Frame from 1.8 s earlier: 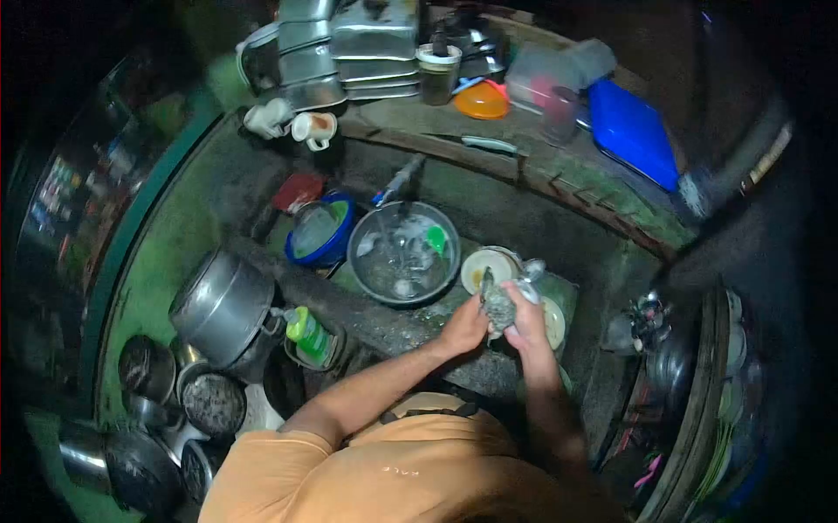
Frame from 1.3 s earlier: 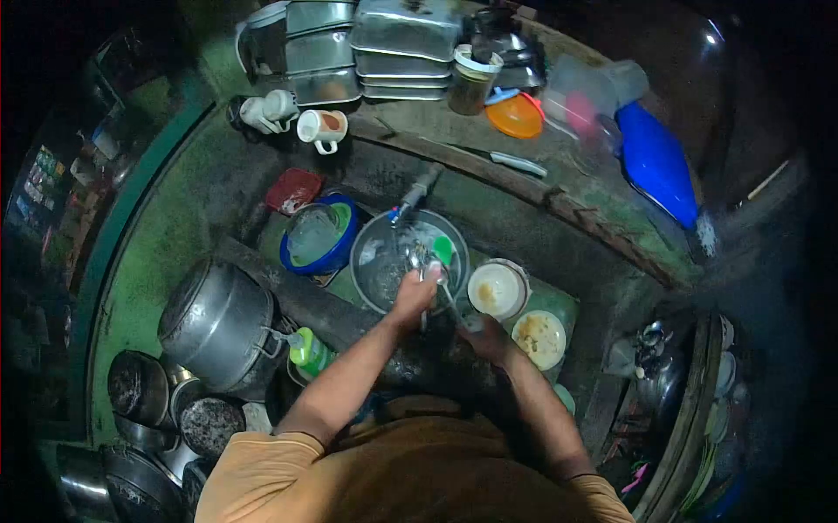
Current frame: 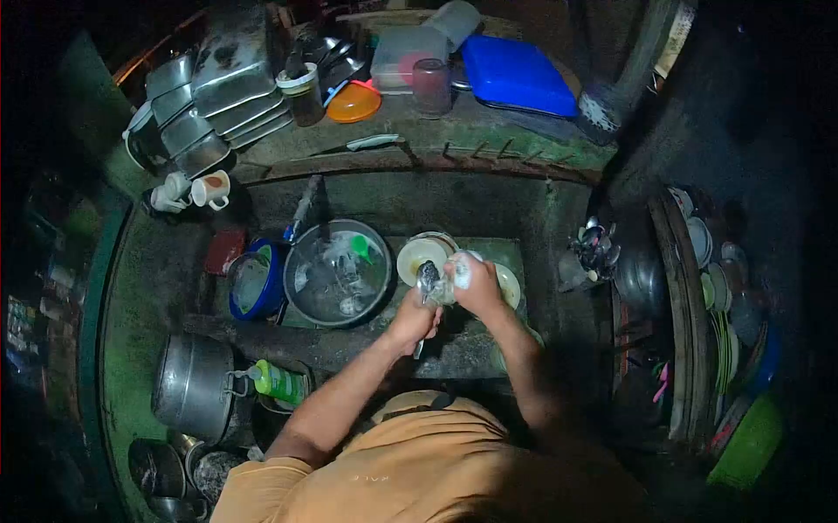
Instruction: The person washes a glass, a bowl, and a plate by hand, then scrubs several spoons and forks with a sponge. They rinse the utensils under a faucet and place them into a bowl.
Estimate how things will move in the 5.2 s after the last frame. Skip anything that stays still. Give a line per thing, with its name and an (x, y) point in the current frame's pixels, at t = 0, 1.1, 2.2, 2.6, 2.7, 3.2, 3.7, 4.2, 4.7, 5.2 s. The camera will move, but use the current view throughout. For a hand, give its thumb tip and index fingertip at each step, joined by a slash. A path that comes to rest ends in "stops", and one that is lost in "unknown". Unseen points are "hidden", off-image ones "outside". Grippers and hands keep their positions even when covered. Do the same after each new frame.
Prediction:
soapy scrubbing sponge: (445, 288) (484, 257) (443, 267) (486, 239) (485, 249) (475, 270) (466, 276) (448, 289) (388, 313) (352, 289)
bunch of metal spoons: (427, 290) (420, 299) (419, 294) (421, 294) (416, 294) (421, 294) (424, 298) (412, 289) (329, 281) (298, 286)
left hand: (441, 298)/(442, 302) (435, 307)/(434, 305) (434, 300)/(436, 298) (436, 300)/(437, 303) (431, 301)/(431, 301) (436, 306)/(436, 303) (440, 317)/(438, 308) (420, 292)/(427, 291) (353, 293)/(355, 299) (305, 293)/(308, 302)
right hand: (449, 266)/(452, 260) (486, 240)/(485, 242) (437, 256)/(444, 248) (474, 227)/(480, 225) (477, 237)/(478, 237) (476, 243)/(470, 245) (472, 250)/(461, 254) (444, 267)/(437, 268) (380, 327)/(383, 325) (342, 299)/(347, 299)

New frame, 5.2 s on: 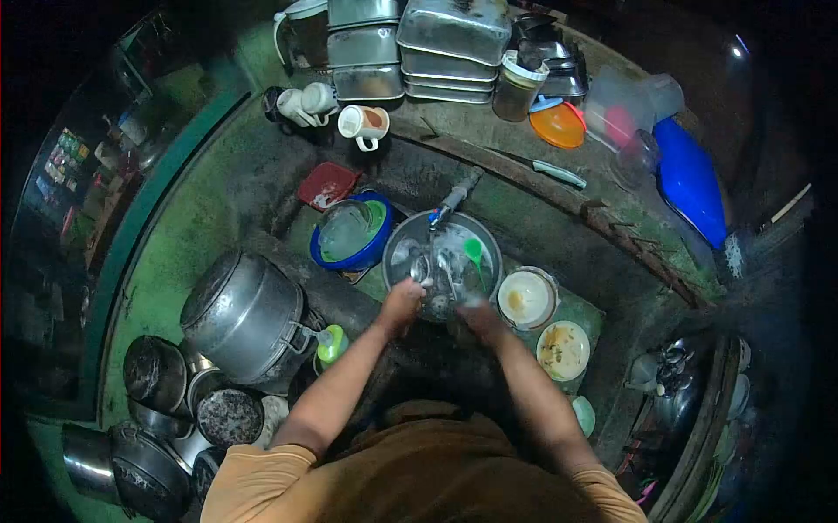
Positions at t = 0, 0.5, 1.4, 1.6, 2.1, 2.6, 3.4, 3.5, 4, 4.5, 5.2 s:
soapy scrubbing sponge: (470, 303) (494, 300) (577, 352) (592, 348) (578, 344) (581, 334) (610, 355) (610, 345) (567, 331) (505, 303) (498, 303)
bunch of metal spoons: (419, 275) (475, 300) (565, 354) (565, 358) (556, 350) (551, 349) (546, 359) (540, 347) (545, 341) (485, 277) (484, 302)
left hand: (424, 286)/(421, 296) (487, 309)/(488, 308) (574, 358)/(575, 355) (574, 363)/(580, 353) (563, 359)/(566, 348) (554, 360)/(564, 345) (554, 364)/(554, 372) (548, 359)/(547, 367) (539, 352)/(537, 344) (507, 298)/(505, 302) (482, 317)/(488, 307)
right hand: (457, 309)/(459, 309) (506, 272)/(499, 269) (600, 325)/(611, 324) (606, 319)/(613, 320) (595, 319)/(598, 320) (601, 306)/(605, 308) (631, 318)/(618, 327) (636, 321)/(625, 325) (591, 312)/(588, 310) (497, 310)/(494, 315) (497, 277)/(496, 283)

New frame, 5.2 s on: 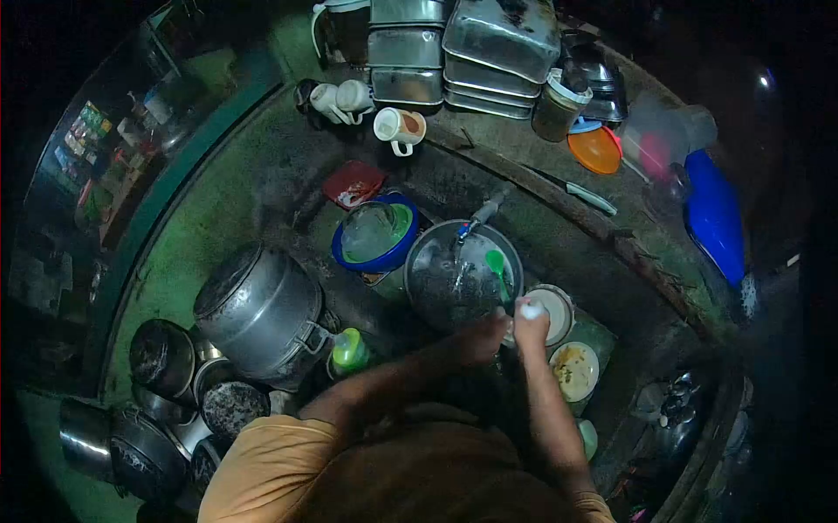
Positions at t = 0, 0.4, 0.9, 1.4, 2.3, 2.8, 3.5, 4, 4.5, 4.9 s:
soapy scrubbing sponge: (519, 323) (553, 346) (589, 379) (590, 375) (457, 320) (479, 320) (504, 328) (508, 328) (552, 374) (597, 381)
bunch of metal spoons: (505, 320) (541, 343) (577, 390) (575, 382) (453, 272) hidden hidden hidden hidden hidden
metal spoon: hidden hidden hidden hidden hidden hidden hidden (405, 225) (543, 375) (587, 383)
left hand: (502, 336)/(509, 326) (546, 339)/(550, 342) (576, 391)/(589, 380) (564, 395)/(572, 390) (463, 277)/(466, 286) (397, 224)/(397, 223) (396, 215)/(393, 212) (378, 222)/(370, 225) (534, 381)/(542, 373) (575, 391)/(586, 381)
right hand: (521, 297)/(519, 303) (569, 317)/(568, 316) (603, 353)/(606, 353) (619, 349)/(607, 352) (452, 301)/(448, 302) (467, 301)/(476, 308) (491, 340)/(498, 346) (499, 340)/(501, 318) (561, 358)/(569, 351) (615, 361)/(619, 360)

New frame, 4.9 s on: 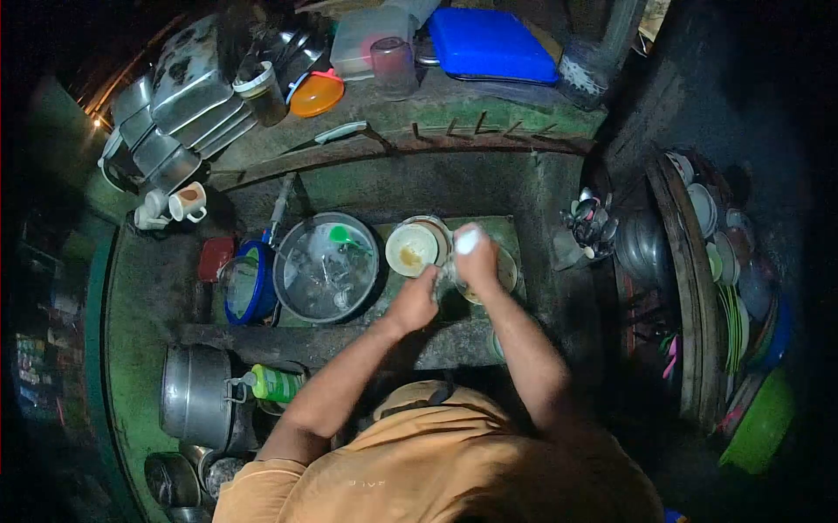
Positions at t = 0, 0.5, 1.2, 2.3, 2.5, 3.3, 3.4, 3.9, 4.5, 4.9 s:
soapy scrubbing sponge: (453, 269) (469, 255) (393, 274) hidden hidden hidden hidden hidden hidden hidden
metal spoon: (439, 278) (443, 289) (367, 262) hidden hidden hidden hidden hidden hidden hidden
stack of dirty bowls: (415, 247) (415, 247) (415, 247) (415, 247) (415, 247) (414, 252) (411, 255) (428, 259) (481, 269) (478, 266)
left hand: (431, 294)/(437, 277) (431, 304)/(448, 288) (374, 258)/(381, 260) (328, 301)/(330, 300) (313, 302)/(312, 298) (394, 278)/(394, 280) (402, 279)/(401, 278) (420, 278)/(415, 271) (452, 289)/(449, 283) (433, 264)/(438, 252)
right hand: (456, 239)/(461, 235) (477, 216)/(471, 227) (383, 284)/(383, 272) (418, 284)/(422, 286) (444, 269)/(456, 265) (433, 243)/(441, 242) (432, 246)/(440, 244) (449, 255)/(456, 246) (499, 260)/(509, 246) (492, 261)/(498, 239)

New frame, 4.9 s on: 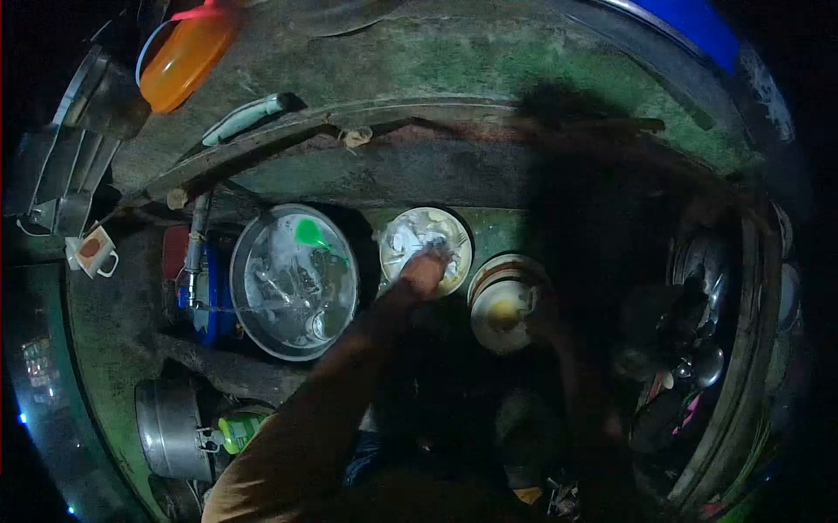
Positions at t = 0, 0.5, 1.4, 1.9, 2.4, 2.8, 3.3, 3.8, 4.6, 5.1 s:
crumpled white paper: (416, 241) (415, 242) (419, 257) (408, 286) (399, 316) (416, 288) (382, 338) (324, 365) (235, 394) (119, 281)
metal fork: hidden hidden hidden (438, 259) hidden hidden hidden hidden hidden (441, 304)
left hand: (441, 281)/(450, 262) (429, 253)/(427, 254) (429, 253)/(423, 240) (419, 268)/(416, 254) (405, 302)/(404, 288) (420, 258)/(418, 244) (377, 333)/(371, 313) (304, 352)/(305, 335) (226, 385)/(229, 376) (118, 282)/(117, 299)
right hand: (525, 307)/(540, 272) (502, 316)/(515, 290) (470, 302)/(477, 290) (444, 261)/(457, 248) (493, 262)/(485, 260) (494, 275)/(493, 268) (399, 229)/(414, 224) (362, 224)/(368, 229) (249, 406)/(230, 393) (348, 379)/(352, 360)

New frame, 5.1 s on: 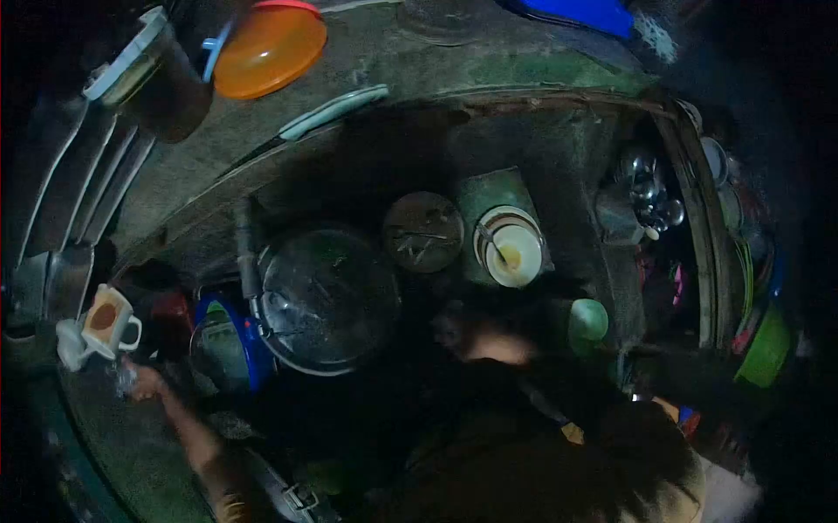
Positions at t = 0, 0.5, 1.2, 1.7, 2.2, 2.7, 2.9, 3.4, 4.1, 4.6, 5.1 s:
soapy scrubbing sponge: hidden hidden hidden hidden (439, 314) (446, 310) (449, 307) (459, 301) (441, 321) (445, 325) (450, 331)
metal fork: (494, 243) (499, 253) (401, 300) (407, 321) (412, 306) (408, 338) (410, 344) (444, 311) (419, 317) (392, 347) (425, 329)
metal spoon: (419, 241) (419, 241) (419, 241) (420, 227) (407, 306) (394, 331) (395, 337) (439, 305) (414, 315) (380, 349) (407, 330)
metal fork: hidden hidden (435, 227) (435, 227) (435, 227) (421, 244) (414, 242) (450, 301) (424, 306) (383, 333) (429, 316)
metal spoon: hidden hidden hidden hidden (443, 239) (443, 239) (443, 239) (443, 239) (443, 239) (425, 247) (428, 324)
left hand: (124, 376)/(128, 398) (167, 393)/(166, 391) (389, 305)/(399, 309) (393, 330)/(405, 331) (396, 295)/(404, 300) (380, 337)/(390, 337) (389, 343)/(398, 341) (419, 295)/(445, 295) (415, 316)/(415, 321) (399, 349)/(395, 342) (420, 318)/(428, 309)
right hand: (443, 341)/(436, 325) (500, 260)/(505, 253) (425, 270)/(420, 260) (418, 238)/(420, 235) (418, 306)/(413, 300) (415, 239)/(419, 231) (415, 245)/(418, 242) (462, 309)/(450, 307) (414, 301)/(418, 302) (420, 253)/(421, 249) (455, 347)/(445, 341)

